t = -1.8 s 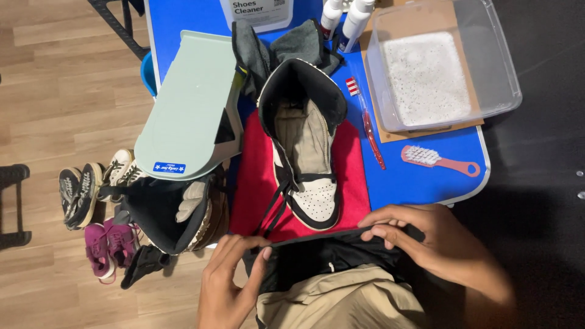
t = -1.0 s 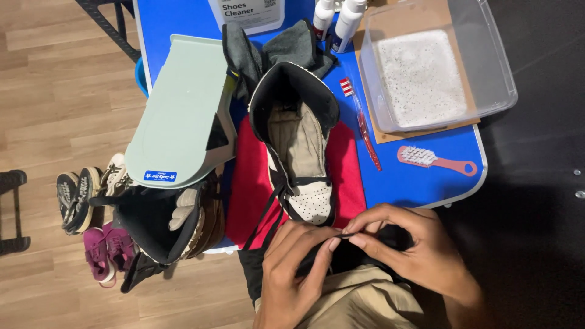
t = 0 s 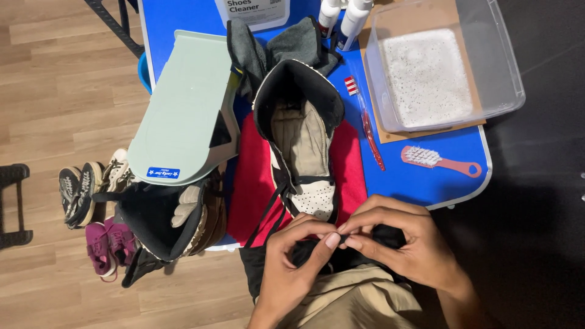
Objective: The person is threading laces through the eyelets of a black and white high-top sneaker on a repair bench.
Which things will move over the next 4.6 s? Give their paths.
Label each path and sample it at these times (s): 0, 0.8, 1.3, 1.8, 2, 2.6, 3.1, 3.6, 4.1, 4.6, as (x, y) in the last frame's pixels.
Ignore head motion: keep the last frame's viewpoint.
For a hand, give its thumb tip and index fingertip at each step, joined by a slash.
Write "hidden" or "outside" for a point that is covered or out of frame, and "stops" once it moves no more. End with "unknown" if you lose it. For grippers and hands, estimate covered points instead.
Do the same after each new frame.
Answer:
black shoelace: (277, 204) (277, 202) (310, 178) (327, 172) (328, 170) (337, 175) stops
left hand: (338, 235)/(343, 240) (339, 237)/(342, 237) (318, 205)/(312, 202) (318, 173)/(322, 169) (319, 176)/(325, 171) (328, 173)/(330, 170) (332, 172)/(331, 168) (332, 172)/(329, 172) (332, 173)/(330, 173) (329, 177)/(329, 172)
right hand: (345, 242)/(341, 231) (346, 237)/(349, 235) (348, 209)/(347, 206) (329, 176)/(336, 169) (330, 176)/(338, 170) (345, 173)/(342, 169) stops

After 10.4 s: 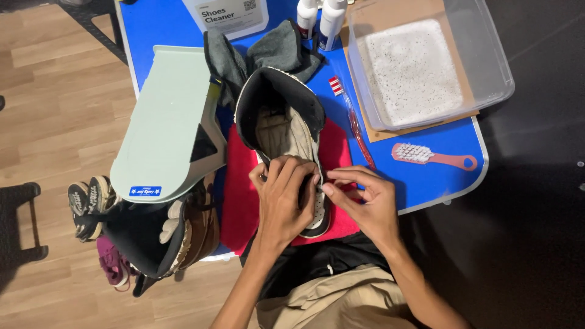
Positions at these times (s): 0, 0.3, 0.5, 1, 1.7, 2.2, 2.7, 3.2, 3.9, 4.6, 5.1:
black shoelace: (320, 184) (320, 183) (326, 180) (327, 176) (280, 190) (273, 197) (273, 198) (273, 197) (273, 201) stops
left hand: (317, 175)/(317, 175) (317, 173)/(318, 173) (323, 172)/(324, 170) (321, 173)/(321, 170) (307, 216)/(310, 213) (317, 230)/(317, 225) (318, 230)/(317, 223) (317, 230)/(317, 233) (319, 234)/(320, 226) (314, 242)/(318, 240) (315, 234)/(317, 228)
right hand: (324, 187)/(326, 173) (323, 185)/(328, 174) (333, 180)/(335, 173) (335, 180)/(337, 173) (318, 214)/(321, 207) (327, 223)/(336, 227) (329, 218)/(339, 230) (330, 219)/(321, 224) (329, 222)/(338, 228) (321, 236)/(335, 239) (326, 225)/(341, 235)

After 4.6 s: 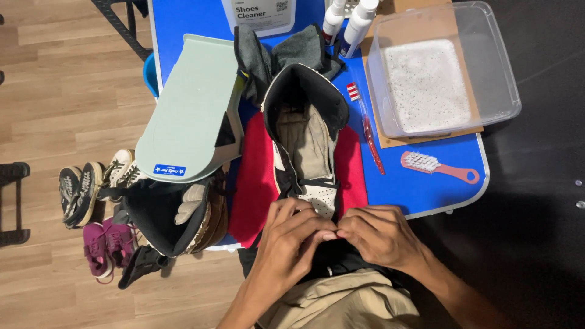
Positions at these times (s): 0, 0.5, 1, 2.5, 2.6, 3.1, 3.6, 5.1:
black shoelace: (292, 190) (292, 192) (292, 190) (291, 191) (291, 192) (292, 190) (292, 190) (336, 178)
left hand: (332, 232)/(334, 231) (332, 225)/(334, 219) (334, 229)/(335, 231) (323, 225)/(332, 218) (322, 227)/(332, 214) (332, 224)/(330, 224) (333, 231)/(332, 228) (331, 175)/(330, 172)
right hand: (337, 228)/(349, 232) (343, 217)/(354, 229) (349, 218)/(339, 224) (341, 219)/(344, 222) (341, 218)/(342, 226) (344, 223)/(336, 211) (340, 226)/(343, 230) (347, 179)/(344, 169)

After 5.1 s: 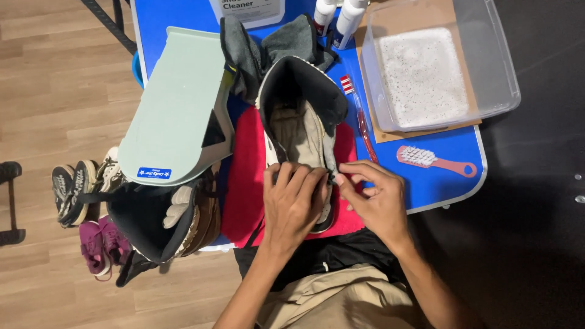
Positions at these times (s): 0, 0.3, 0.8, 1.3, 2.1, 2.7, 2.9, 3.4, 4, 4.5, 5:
black shoelace: (331, 178) (334, 176) (337, 174) (340, 174) (302, 183) (297, 184) stops
left hand: (325, 175)/(324, 172) (328, 174)/(327, 172) (330, 175)/(331, 172) (333, 172)/(334, 169) (317, 202)/(316, 200) (322, 219)/(322, 220) (322, 219)/(324, 217) (312, 219)/(318, 207) (315, 220)/(321, 207) (331, 221)/(330, 218) (328, 222)/(325, 215)
right hand: (342, 178)/(339, 168) (343, 177)/(342, 169) (342, 177)/(342, 169) (344, 176)/(343, 168) (324, 204)/(324, 190) (326, 211)/(328, 215) (329, 217)/(330, 216) (328, 203)/(330, 215) (328, 202)/(330, 213) (334, 213)/(338, 224) (334, 214)/(341, 227)

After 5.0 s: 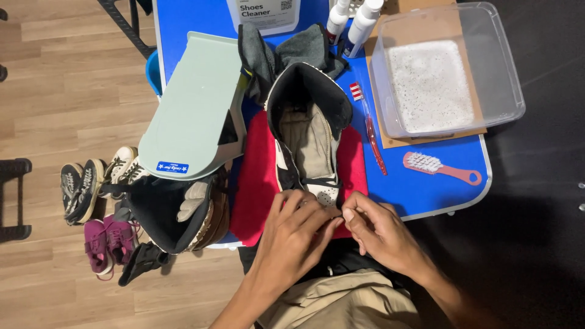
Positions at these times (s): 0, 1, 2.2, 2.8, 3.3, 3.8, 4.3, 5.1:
black shoelace: (305, 185) (311, 187) (317, 183) (320, 182) (318, 181) (315, 181) stops
left hand: (339, 220)/(336, 214) (341, 225)/(341, 228) (327, 200)/(325, 194) (331, 199)/(329, 190) (333, 201)/(328, 193) (332, 202)/(334, 196) (333, 205)/(329, 198) (335, 209)/(336, 205)
right hand: (344, 213)/(350, 227) (346, 218)/(344, 219) (348, 188)/(342, 207) (340, 194)/(339, 188) (339, 197)/(339, 194) (342, 197)/(341, 202) (339, 198)/(340, 197) (336, 210)/(338, 201)

